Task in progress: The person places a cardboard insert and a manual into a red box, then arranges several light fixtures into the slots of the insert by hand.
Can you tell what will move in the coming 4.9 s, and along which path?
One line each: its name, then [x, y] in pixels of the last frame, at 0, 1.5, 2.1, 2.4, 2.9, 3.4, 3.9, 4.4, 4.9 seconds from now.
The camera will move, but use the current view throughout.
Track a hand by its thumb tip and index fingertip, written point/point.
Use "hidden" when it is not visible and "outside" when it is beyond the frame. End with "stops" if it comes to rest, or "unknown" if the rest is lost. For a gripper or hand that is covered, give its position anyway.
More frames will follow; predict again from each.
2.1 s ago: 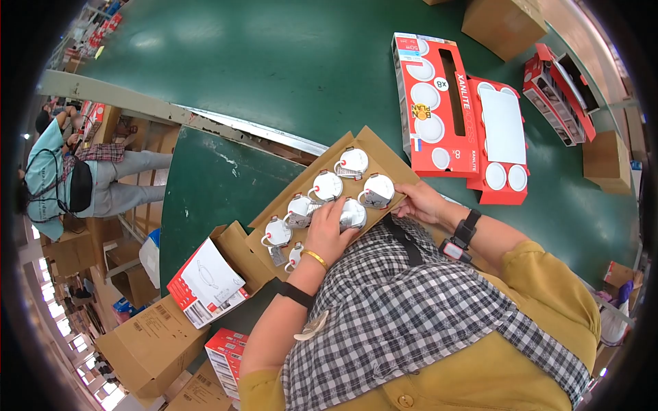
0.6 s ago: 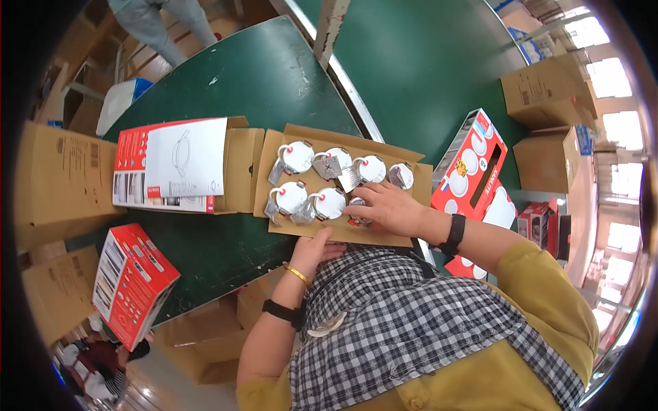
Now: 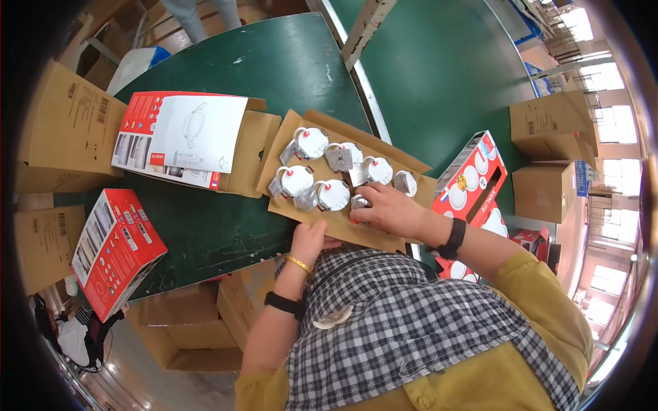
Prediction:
round white light fixture: [363, 208] [354, 208] [349, 205] [347, 203] [348, 206] [344, 202] [347, 200] [347, 202] [361, 199]
left hand: [325, 220]/[333, 222] [332, 221]/[319, 205] [326, 212]/[327, 202] [327, 211]/[327, 201] [334, 215]/[327, 202] [330, 210]/[317, 198] [326, 211]/[312, 197] [326, 210]/[317, 197] [329, 215]/[327, 205]
right hand: [371, 222]/[355, 218] [356, 229]/[345, 222] [358, 220]/[339, 185] [359, 221]/[333, 204] [350, 224]/[347, 187] [338, 214]/[349, 190] [339, 215]/[347, 189] [347, 223]/[346, 185] [370, 217]/[363, 183]

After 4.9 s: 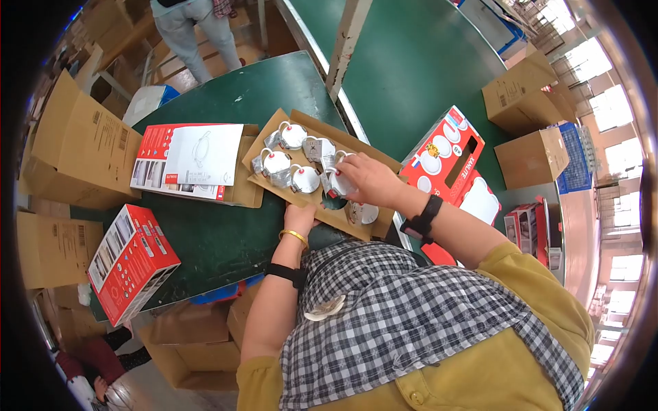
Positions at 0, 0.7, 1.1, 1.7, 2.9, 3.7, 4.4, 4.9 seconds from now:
cardboard insert tray with light fixtures: [323, 173] [325, 176] [333, 177] [346, 181] [357, 186] [350, 197] [338, 189] [346, 189]
round white light fixture: [338, 182] [336, 196] [339, 199] [344, 205] [341, 213] [336, 228] [350, 209] [349, 215]
left hand: [315, 205]/[313, 196] [319, 206]/[316, 198] [325, 209]/[321, 212] [351, 217]/[372, 190] [355, 219]/[371, 192] [353, 231]/[366, 208] [360, 215]/[374, 194] [360, 186]/[360, 182]
right hand: [350, 198]/[337, 167] [345, 213]/[335, 186] [355, 212]/[344, 184] [405, 206]/[397, 212] [407, 206]/[401, 206] [405, 209]/[398, 214] [402, 205]/[400, 205] [413, 182]/[402, 184]

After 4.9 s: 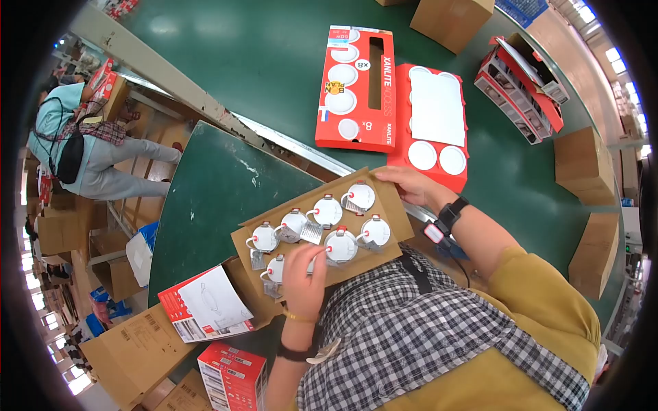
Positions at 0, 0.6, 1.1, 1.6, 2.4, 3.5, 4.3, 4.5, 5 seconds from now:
cardboard insert tray with light fixtures: [322, 231] [316, 243] [317, 245] [317, 247] [318, 245] [337, 237] stops
left hand: [322, 257]/[320, 250] [358, 212]/[351, 189] [359, 211]/[360, 187] [368, 230]/[370, 209] [362, 223]/[367, 203] outside [275, 257]/[274, 245] stops
right hand: [376, 173]/[369, 176] [374, 185]/[365, 180] [375, 185]/[368, 182] [375, 187]/[365, 187] [379, 189]/[367, 183] [282, 225]/[276, 223] [285, 238]/[282, 232] stops

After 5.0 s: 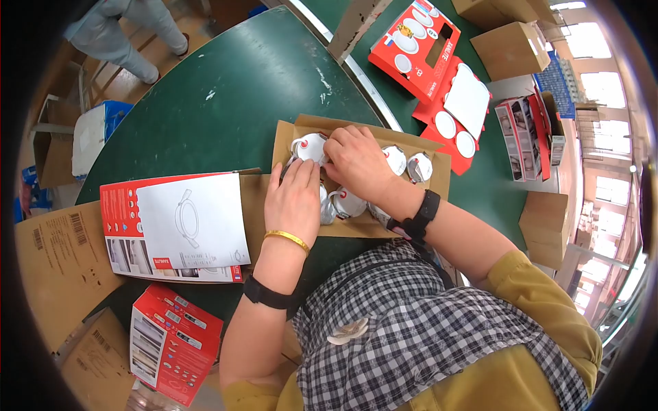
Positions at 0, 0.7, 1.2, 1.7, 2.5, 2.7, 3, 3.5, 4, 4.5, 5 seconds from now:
white paper manual: [192, 222] [192, 222] [192, 222] [192, 222] [192, 222] [192, 222] [192, 222] [157, 240] [225, 256] [386, 205] [358, 231]
red product box: [173, 228] [173, 228] [173, 228] [173, 228] [173, 228] [173, 228] [173, 228] [173, 228] [177, 209] [200, 206] [213, 203]
left hand: [311, 186]/[314, 166] [310, 187]/[313, 167] [335, 163]/[337, 154] [343, 167]/[345, 159] [348, 167]/[349, 160] [339, 169]/[334, 160] [279, 305]/[290, 303] [233, 329]/[232, 313] [184, 321]/[202, 270] [186, 271]/[212, 227] [202, 288]/[228, 238]
right hand: [331, 163]/[332, 154] [327, 166]/[328, 158] [381, 157]/[379, 142] [445, 185]/[445, 176] [444, 188]/[445, 178] [407, 199]/[401, 189] [292, 219]/[276, 201] [223, 250]/[210, 243] [298, 268]/[265, 263] [461, 216]/[446, 211] [407, 253]/[385, 235]

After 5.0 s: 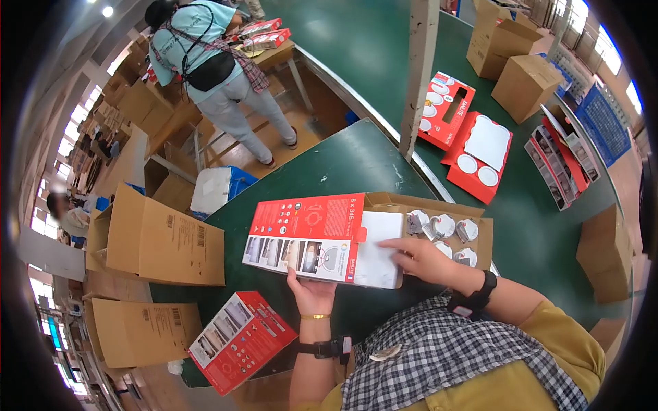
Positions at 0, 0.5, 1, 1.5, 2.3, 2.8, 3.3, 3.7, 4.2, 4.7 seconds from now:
cardboard insert tray with light fixtures: [430, 238] [430, 238] [430, 238] [430, 238] [430, 238] [445, 211] [455, 229] [457, 238] [443, 251] [443, 251]
white paper manual: [378, 250] [502, 278] [524, 289] [520, 277] stops
red product box: [305, 236] [439, 206] [527, 238] [525, 225] stops
left hand: [288, 266]/[309, 251] [434, 242]/[441, 228] [377, 267]/[377, 260] [386, 270]/[389, 262] [401, 271]/[405, 262] [422, 269]/[428, 258] [444, 277]/[450, 268] [455, 277]/[464, 266] [470, 285]/[481, 272] [468, 281]/[475, 274]
right hand: [398, 256]/[383, 244] [516, 253]/[504, 246] [531, 292]/[526, 291] [427, 249]/[425, 244] [432, 249]/[432, 245] [464, 256]/[465, 251] [483, 259]/[485, 254] [485, 272]/[486, 269] stops

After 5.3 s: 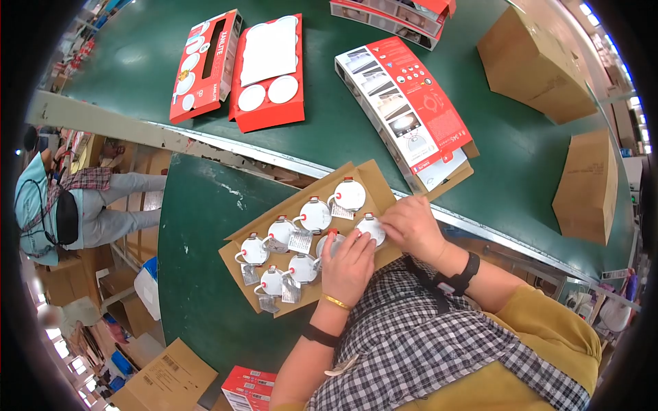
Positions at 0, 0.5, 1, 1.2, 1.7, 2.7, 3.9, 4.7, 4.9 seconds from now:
left hand: [370, 256]/[373, 244] [374, 261]/[375, 249] [333, 255]/[328, 242] [326, 248]/[325, 235] [328, 254]/[330, 238] [301, 272]/[297, 251] [304, 256]/[305, 251] stops
right hand: [387, 230]/[385, 223] [342, 218]/[340, 212] [337, 221]/[337, 219] [339, 222]/[339, 220] [340, 225]/[340, 223] [311, 250]/[311, 246] [322, 242]/[323, 237] stops

